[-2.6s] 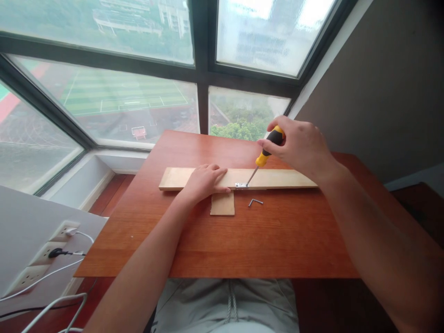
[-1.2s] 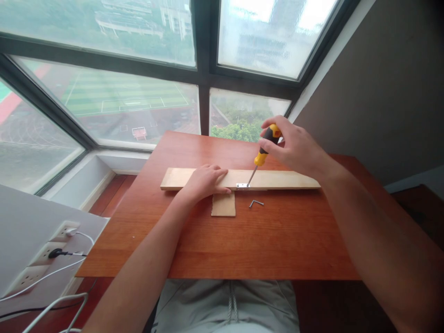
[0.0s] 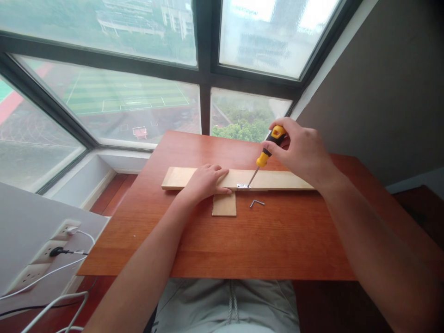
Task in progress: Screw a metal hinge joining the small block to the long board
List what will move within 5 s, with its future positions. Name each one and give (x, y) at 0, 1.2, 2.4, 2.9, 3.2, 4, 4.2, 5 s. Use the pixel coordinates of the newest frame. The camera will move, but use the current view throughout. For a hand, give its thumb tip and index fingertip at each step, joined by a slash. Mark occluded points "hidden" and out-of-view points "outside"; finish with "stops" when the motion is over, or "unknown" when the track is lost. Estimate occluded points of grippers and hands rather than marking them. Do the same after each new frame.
yellow and black screwdriver: (264, 158) (256, 159) (256, 159) (257, 161) (257, 160) (260, 161) (260, 161) (252, 159)
right hand: (263, 144)/(268, 132) (259, 146)/(260, 132) (253, 145)/(263, 134) (255, 149)/(262, 135) (258, 149)/(258, 134) (265, 150)/(261, 135) (260, 149)/(263, 136) (253, 142)/(252, 132)

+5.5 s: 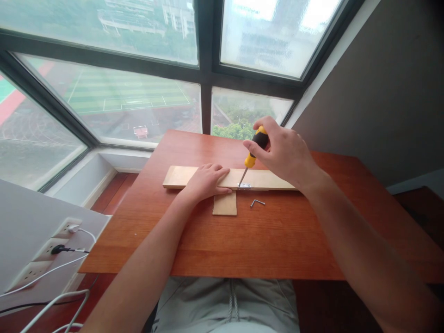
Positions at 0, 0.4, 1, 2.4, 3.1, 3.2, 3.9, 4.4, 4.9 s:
yellow and black screwdriver: (252, 158) (254, 157) (253, 159) (252, 158) (252, 158) (252, 158) (254, 158) (268, 159) (263, 174)
right hand: (249, 142)/(253, 131) (248, 143)/(256, 131) (248, 138)/(256, 137) (243, 139)/(261, 137) (248, 144)/(254, 131) (246, 144)/(253, 130) (247, 140)/(258, 134) (283, 144)/(283, 150) (265, 186)/(257, 180)

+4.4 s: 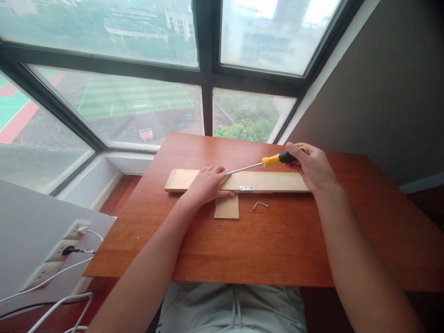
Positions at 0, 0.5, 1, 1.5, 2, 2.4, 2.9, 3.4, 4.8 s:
yellow and black screwdriver: (271, 160) (266, 176) (269, 189) (264, 193) (261, 183) (257, 182) (255, 183) (255, 183) (260, 182)
small square wooden block: (227, 207) (227, 207) (227, 207) (227, 207) (226, 203) (230, 202) (232, 201) (236, 200) (241, 197)
silver screw: (263, 204) (263, 204) (263, 204) (263, 204) (256, 187) (251, 183) (249, 185) (249, 186) (253, 183)
left hand: (232, 194)/(232, 175) (229, 184)/(227, 169) (225, 173)/(225, 173) (222, 202)/(216, 192) (222, 218)/(219, 194) (226, 216)/(225, 193) (227, 215)/(227, 191) (231, 211)/(229, 189) (237, 210)/(233, 194)
right hand: (286, 144)/(287, 151) (268, 188)/(260, 182) (267, 198)/(267, 201) (264, 201)/(266, 204) (259, 189)/(259, 192) (255, 186)/(255, 189) (253, 186)/(254, 190) (253, 186)/(255, 190) (257, 185)/(260, 190)

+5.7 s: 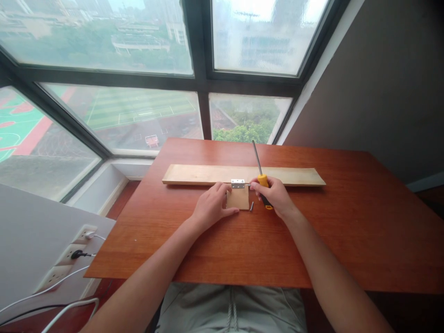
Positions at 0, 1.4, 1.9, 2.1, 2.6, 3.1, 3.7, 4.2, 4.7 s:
yellow and black screwdriver: (263, 179) (239, 177) (252, 189) (255, 204) (258, 199) (257, 178) (254, 180) stops
silver screw: (250, 185) hidden (234, 186) stops
silver screw: (251, 206) (251, 206) (251, 206) (251, 208) (248, 196) (245, 184) stops
left hand: (235, 212)/(231, 195) (236, 213)/(233, 194) (236, 212)/(233, 195) (236, 211)/(232, 191) (236, 212)/(232, 195) (237, 212)/(232, 195) (237, 212)/(232, 195) (237, 212)/(232, 195) (232, 194)/(226, 189)
right hand: (250, 183)/(251, 184) (235, 184)/(236, 186) (248, 196)/(251, 199) (251, 212)/(254, 209) (256, 204)/(258, 208) (245, 185)/(247, 185) (245, 185)/(251, 188) stops

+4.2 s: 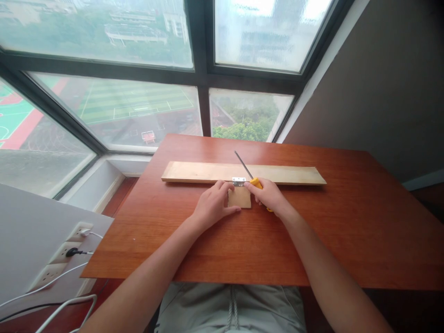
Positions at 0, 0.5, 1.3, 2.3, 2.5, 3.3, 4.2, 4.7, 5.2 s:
yellow and black screwdriver: (255, 181) (257, 180) (255, 180) (265, 167) (270, 160) (263, 158) (250, 158) (248, 159) (246, 161)
left hand: (238, 210)/(233, 194) (233, 192)/(227, 188) (239, 195)/(238, 190) stops
right hand: (245, 184)/(251, 191) (245, 182)/(252, 190) (245, 182)/(251, 189) (262, 178)/(261, 173) (279, 175)/(268, 154) (268, 146)/(273, 139) (244, 146)/(257, 140) (246, 145)/(251, 143) (250, 150)/(243, 143)

